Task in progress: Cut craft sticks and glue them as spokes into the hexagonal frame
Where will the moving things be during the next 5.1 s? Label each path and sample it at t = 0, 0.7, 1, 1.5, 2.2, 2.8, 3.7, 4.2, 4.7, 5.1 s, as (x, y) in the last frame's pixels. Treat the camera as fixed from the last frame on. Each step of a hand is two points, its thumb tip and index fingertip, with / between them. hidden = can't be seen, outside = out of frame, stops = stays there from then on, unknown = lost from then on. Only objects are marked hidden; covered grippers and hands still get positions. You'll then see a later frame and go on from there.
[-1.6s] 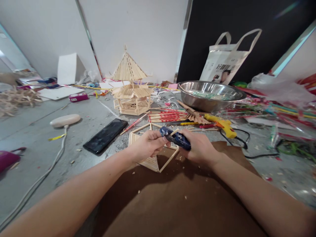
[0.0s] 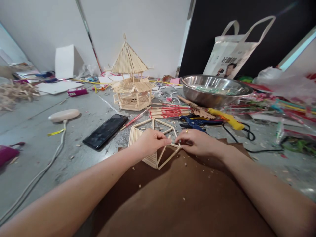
yellow glue gun: (227, 118) (227, 118) (227, 118) (227, 118) (227, 118) (227, 118) (231, 109) (210, 104) (200, 115) (196, 123)
short wooden stick: (167, 132) (169, 154) (169, 155) (168, 158) (168, 158) (169, 158) (163, 140) (155, 125) (152, 123) (150, 122)
left hand: (172, 140)/(164, 149) (171, 156)/(167, 157) (168, 158)/(168, 159) (168, 159)/(167, 162) (168, 160)/(165, 162) (168, 160)/(164, 163) (166, 135)/(164, 137) (158, 123)/(155, 125) (153, 119)/(149, 122) (150, 118)/(146, 122)
right hand: (183, 145)/(174, 144) (177, 152)/(175, 156) (178, 152)/(177, 157) (178, 153)/(175, 157) (177, 152)/(175, 156) (177, 149)/(176, 153) (237, 113)/(239, 117) (217, 110)/(216, 114) (188, 127)/(186, 123) unknown

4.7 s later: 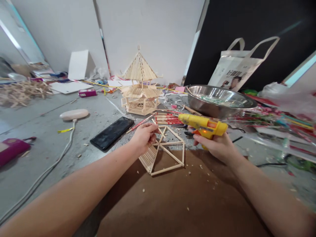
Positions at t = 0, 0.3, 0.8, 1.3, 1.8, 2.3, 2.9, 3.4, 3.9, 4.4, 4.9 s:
yellow glue gun: (206, 125) (202, 133) (195, 144) (196, 143) (197, 142) (207, 130) (207, 130) (207, 130) (206, 131) (210, 129) (236, 118)
short wooden stick: (159, 129) (156, 128) (157, 128) (157, 128) (158, 129) (167, 138) (168, 139) (168, 139) (168, 139) (168, 139) (170, 148)
left hand: (160, 125)/(156, 128) (157, 124)/(153, 127) (156, 124)/(153, 127) (157, 124)/(153, 127) (161, 125)/(157, 128) (171, 133)/(168, 134) (172, 136)/(170, 136) (172, 136)/(170, 136) (172, 135)/(169, 135) (172, 135)/(169, 135) (174, 146)/(174, 147)

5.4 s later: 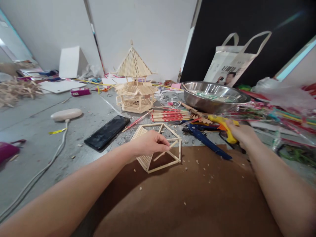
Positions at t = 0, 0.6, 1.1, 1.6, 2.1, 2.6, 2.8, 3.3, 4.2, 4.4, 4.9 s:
short wooden stick: (165, 151) (165, 154) (164, 161) (164, 163) stops
left hand: (168, 149)/(169, 149) (167, 154)/(168, 153) (166, 159)/(168, 161) (165, 161)/(167, 165) (165, 163)/(168, 165) (165, 163)/(168, 166) stops

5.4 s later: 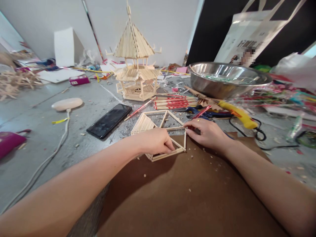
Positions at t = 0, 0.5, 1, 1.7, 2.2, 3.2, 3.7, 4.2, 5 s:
left hand: (170, 152)/(176, 153) (166, 153)/(176, 157) (166, 154)/(176, 157) (170, 160)/(165, 158) (170, 156)/(165, 156) (164, 154)/(165, 159) stops
right hand: (188, 130)/(183, 126) (188, 130)/(184, 127) (188, 130)/(183, 126) (188, 130)/(183, 127) (187, 130)/(183, 127) (188, 130)/(184, 127) (183, 140)/(190, 139) (182, 143)/(190, 141) (185, 146)/(192, 144)

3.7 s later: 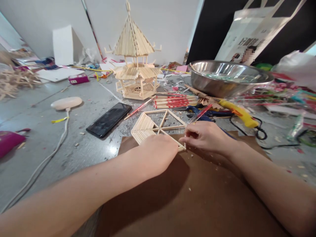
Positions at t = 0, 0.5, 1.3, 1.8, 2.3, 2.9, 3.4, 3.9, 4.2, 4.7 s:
left hand: (163, 154)/(166, 158) (164, 154)/(166, 158) (164, 154)/(166, 159) (164, 154)/(165, 159) (175, 154)/(166, 154) (170, 130)/(163, 134) (169, 124)/(169, 118) (161, 124)/(161, 115) (162, 124)/(161, 117) (162, 124)/(161, 119)
right hand: (183, 139)/(190, 138) (183, 142)/(190, 140) (185, 145)/(192, 143) (188, 149)/(194, 144) (188, 135)/(189, 135) (197, 120)/(191, 118) (195, 119)/(190, 116) (160, 162)/(154, 155) (160, 160)/(153, 157) (160, 160)/(155, 158)

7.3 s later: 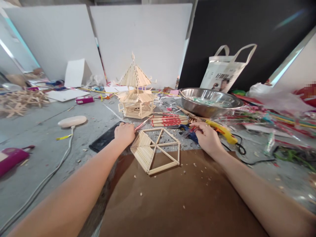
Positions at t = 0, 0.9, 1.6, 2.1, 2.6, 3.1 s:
long wooden stick: (141, 126) (173, 126) (193, 114) (178, 125) (183, 128) (182, 131)
red and clear stick wrapper: (141, 126) (166, 127) (141, 117) (139, 121) (145, 113) hidden
left hand: (134, 130)/(132, 131) (158, 132)/(152, 132) (134, 119)/(131, 123) (135, 124)/(134, 125) (137, 112)/(145, 121) (204, 193)/(194, 190)
right hand: (198, 130)/(190, 125) (202, 119)/(198, 120) (234, 109)/(226, 112) (213, 116)/(208, 119) (208, 118)/(203, 122) (204, 119)/(201, 123)

